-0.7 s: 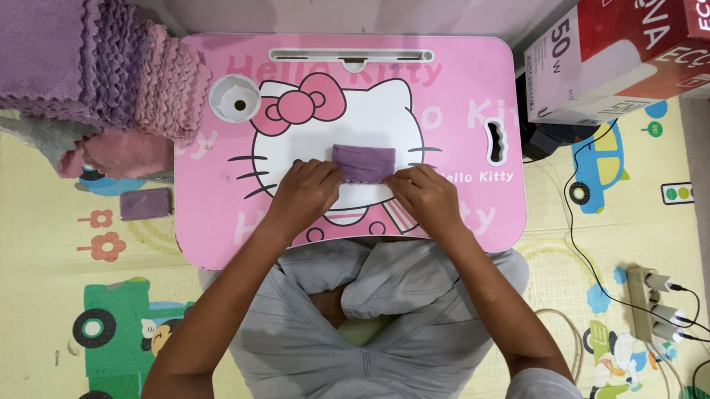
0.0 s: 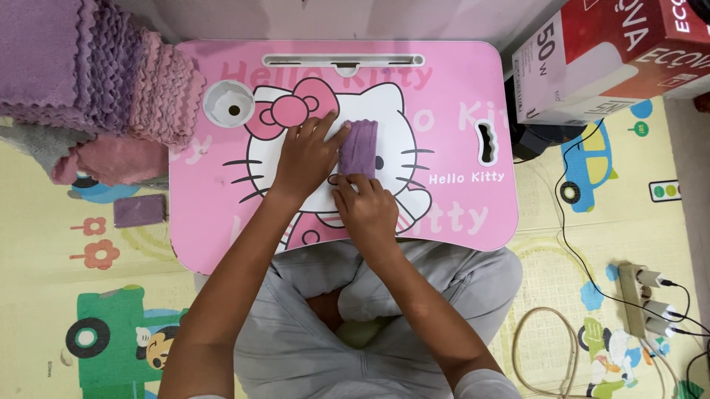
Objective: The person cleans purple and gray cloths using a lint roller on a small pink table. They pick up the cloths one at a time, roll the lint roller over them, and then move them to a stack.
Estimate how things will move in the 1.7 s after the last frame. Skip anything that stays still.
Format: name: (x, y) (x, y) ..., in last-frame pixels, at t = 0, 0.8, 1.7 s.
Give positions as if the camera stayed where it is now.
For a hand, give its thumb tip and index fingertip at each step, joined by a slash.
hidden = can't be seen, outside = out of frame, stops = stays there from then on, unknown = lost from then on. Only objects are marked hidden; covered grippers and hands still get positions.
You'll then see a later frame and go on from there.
left hand: (331, 147)/(345, 129) (326, 146)/(326, 117) (326, 145)/(323, 122)
right hand: (337, 190)/(339, 180) (540, 19)/outside outside

